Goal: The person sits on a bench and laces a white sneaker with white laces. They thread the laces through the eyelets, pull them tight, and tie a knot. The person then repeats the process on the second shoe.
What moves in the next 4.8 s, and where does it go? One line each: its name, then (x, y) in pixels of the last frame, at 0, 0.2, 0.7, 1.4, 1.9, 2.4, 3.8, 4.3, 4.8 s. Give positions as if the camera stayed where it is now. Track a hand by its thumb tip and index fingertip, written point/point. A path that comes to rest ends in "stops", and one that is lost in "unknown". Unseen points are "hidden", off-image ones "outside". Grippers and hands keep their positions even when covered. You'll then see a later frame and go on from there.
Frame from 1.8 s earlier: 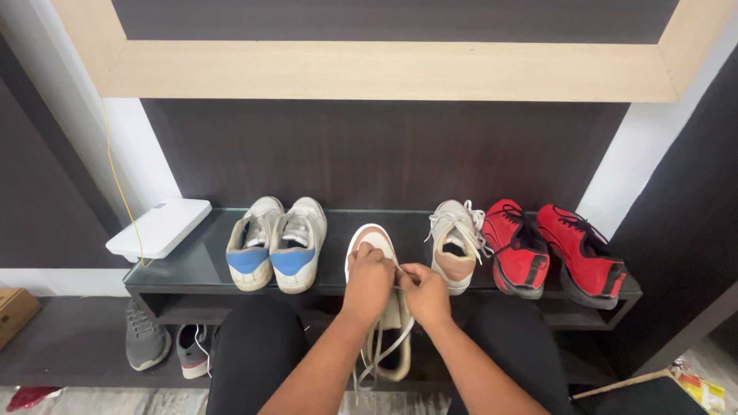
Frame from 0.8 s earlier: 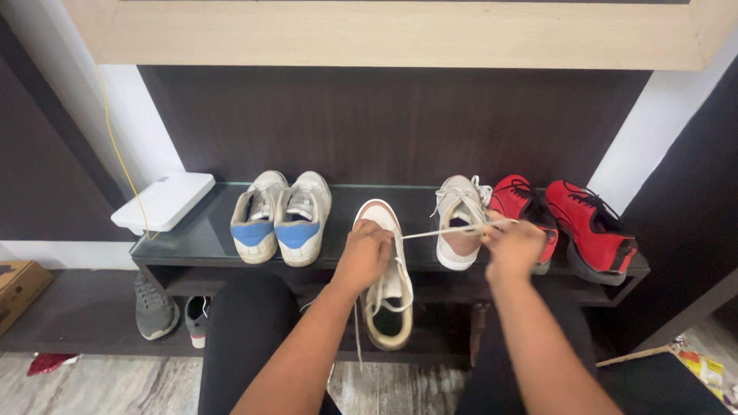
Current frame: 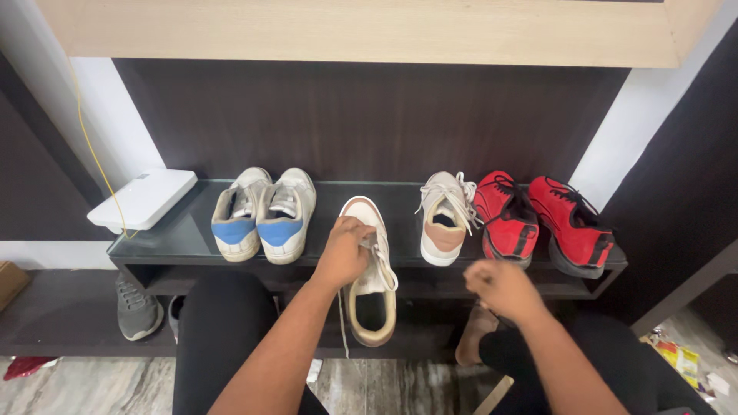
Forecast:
white sneaker with tan trim: (371, 272) (371, 271) (372, 268) (373, 268) (373, 268) (372, 269) (376, 263) (373, 248) (373, 256)
white shoelace: (384, 259) (386, 260) (387, 261) (400, 252) (420, 269) (388, 245) (375, 244) (373, 222) (365, 234)
left hand: (360, 248)/(374, 231) (361, 250)/(374, 231) (365, 252)/(376, 228) (368, 254)/(380, 231) (366, 254)/(380, 232) (365, 255)/(380, 233) (354, 241)/(358, 252) (339, 207)/(344, 220) (343, 231)/(324, 254)
right hand: (472, 284)/(473, 284) (427, 258)/(421, 247) (399, 255)/(404, 255) (411, 266)/(416, 265) (481, 329)/(488, 329) (393, 247)/(394, 235) (416, 214)/(410, 219) (405, 219)/(399, 221) (401, 220)/(398, 220)

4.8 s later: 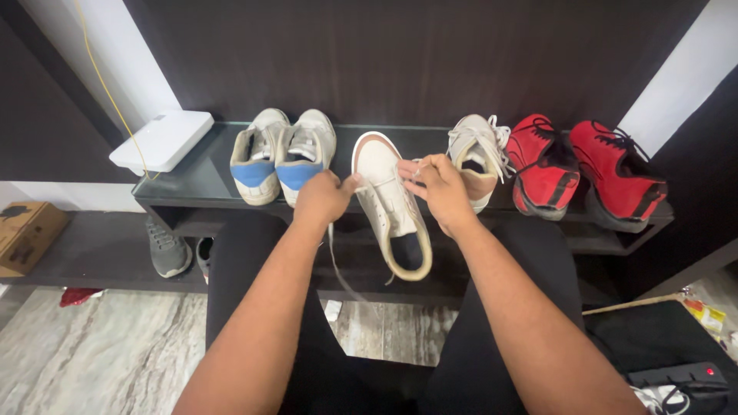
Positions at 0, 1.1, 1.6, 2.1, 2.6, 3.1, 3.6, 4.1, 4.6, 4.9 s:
white shoelace: (383, 182) (397, 191) stops
left hand: (359, 178)/(339, 202) (378, 191)/(365, 198) (364, 196)/(360, 204) (358, 217)/(362, 212) (363, 232)/(371, 224) (353, 253)/(349, 262) (379, 196)/(363, 228) (381, 203)/(372, 216) (370, 206)/(369, 211) (369, 208)/(367, 211)
right hand: (422, 168)/(419, 168) (413, 203)/(424, 201) (408, 191)/(418, 205) (409, 190)/(416, 204) (408, 190)/(418, 204) (407, 190)/(416, 203) (407, 191)/(416, 204) (400, 192)/(412, 208) (400, 188)/(409, 183) (413, 191)/(413, 186)

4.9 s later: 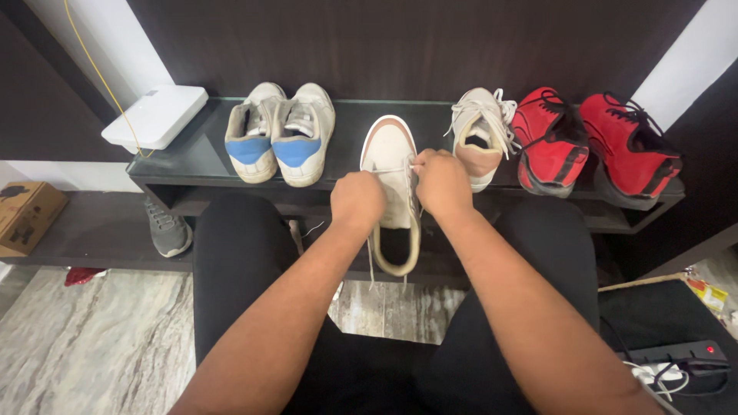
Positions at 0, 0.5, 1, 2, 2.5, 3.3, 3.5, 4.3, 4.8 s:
white sneaker with tan trim: (392, 195) (393, 194) (372, 182) (375, 190) (396, 192) (398, 188) stops
white shoelace: (397, 169) (407, 166) (455, 159) (452, 218) (383, 177) (377, 166) stops
left hand: (371, 187)/(370, 191) (373, 176)/(368, 190) (354, 164)/(348, 178) (359, 175)/(346, 185) (377, 182)/(371, 189) (369, 177)/(372, 174) (369, 178)/(371, 178) (377, 179)/(373, 169) (377, 171)/(374, 167)
right hand: (417, 169)/(418, 165) (423, 176)/(427, 178) (545, 166)/(536, 162) (647, 152)/(639, 150) (390, 184)/(386, 174) (387, 161)/(392, 160) (386, 166)/(388, 160) (383, 175)/(384, 170) (385, 189)/(391, 170)

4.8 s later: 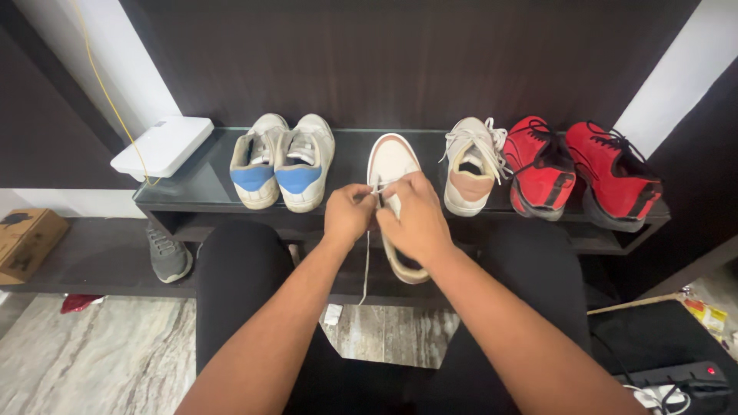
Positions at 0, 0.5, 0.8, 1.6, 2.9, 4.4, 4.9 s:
white shoelace: (378, 191) (383, 187) (383, 186) (357, 196) (362, 203) (384, 193) (368, 212)
left hand: (375, 195)/(372, 192) (375, 190)/(374, 192) (372, 187)/(370, 187) (272, 201)/(266, 202) (309, 228)/(303, 223) (385, 195)/(380, 196) (345, 240)/(340, 241)
right hand: (383, 214)/(389, 195) (384, 218)/(388, 210) (384, 216)/(390, 206) (393, 207)/(403, 202) (395, 205)/(404, 198) stops

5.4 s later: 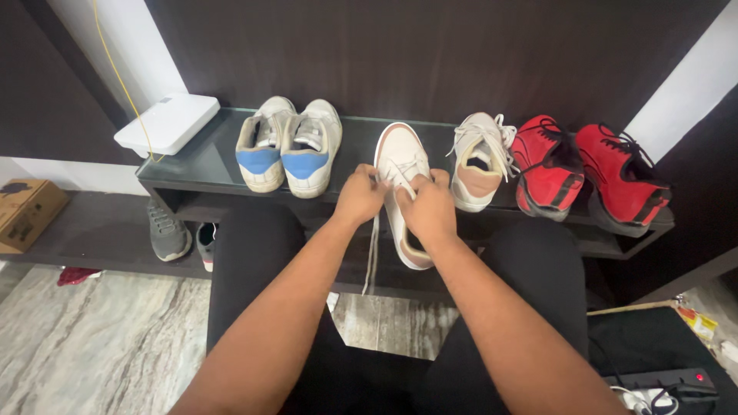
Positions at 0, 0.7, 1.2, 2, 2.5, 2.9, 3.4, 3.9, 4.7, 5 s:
white sneaker with tan trim: (405, 194) (407, 194) (405, 194) (417, 190) (416, 187) (408, 196) (400, 198) (397, 205) stops
white shoelace: (382, 188) (384, 188) (383, 185) (325, 169) (315, 178) (356, 221) (412, 171) (409, 175) stops
left hand: (386, 183)/(373, 175) (383, 179)/(382, 182) (379, 177)/(379, 182) (105, 196)/(108, 194) (95, 198)/(97, 209) (276, 152)/(280, 141) (404, 171)/(405, 167) (397, 177)/(402, 173) (404, 185)/(402, 183) (405, 186)/(401, 185)
right hand: (401, 190)/(412, 184) (400, 192)/(413, 185) (400, 194)/(412, 186) (415, 185)/(427, 180) (412, 183)/(426, 178) (423, 178)/(422, 169) (412, 184)/(418, 173) (414, 177)/(416, 176) stops

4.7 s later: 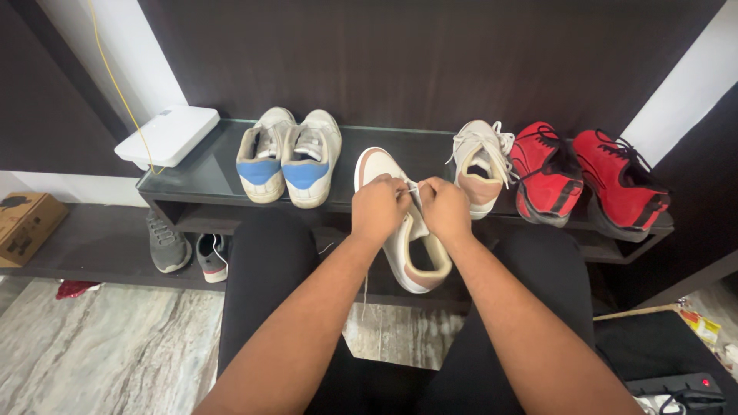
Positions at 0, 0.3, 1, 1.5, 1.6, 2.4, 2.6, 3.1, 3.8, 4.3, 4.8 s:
white shoelace: (412, 188) (411, 188) (410, 190) (419, 184) (420, 182) (437, 222) (399, 184) (416, 188) (433, 226) (398, 196) (391, 188)
left hand: (405, 194)/(403, 192) (406, 194)/(402, 194) (406, 193)/(404, 192) (401, 217)/(405, 176) (395, 216)/(399, 170) (396, 211)/(382, 163) (395, 213)/(382, 165) (397, 214)/(377, 156) (393, 214)/(379, 160) (393, 209)/(369, 165) (382, 196)/(367, 194)
right hand: (421, 183)/(422, 187) (420, 184)/(420, 187) (420, 185)/(416, 185) (434, 177)/(434, 178) (449, 170)/(447, 170) (498, 245)/(490, 249) (477, 215)/(458, 204) (423, 188)/(428, 186) (526, 199)/(524, 200) (404, 200)/(413, 202) (412, 184)/(425, 188)

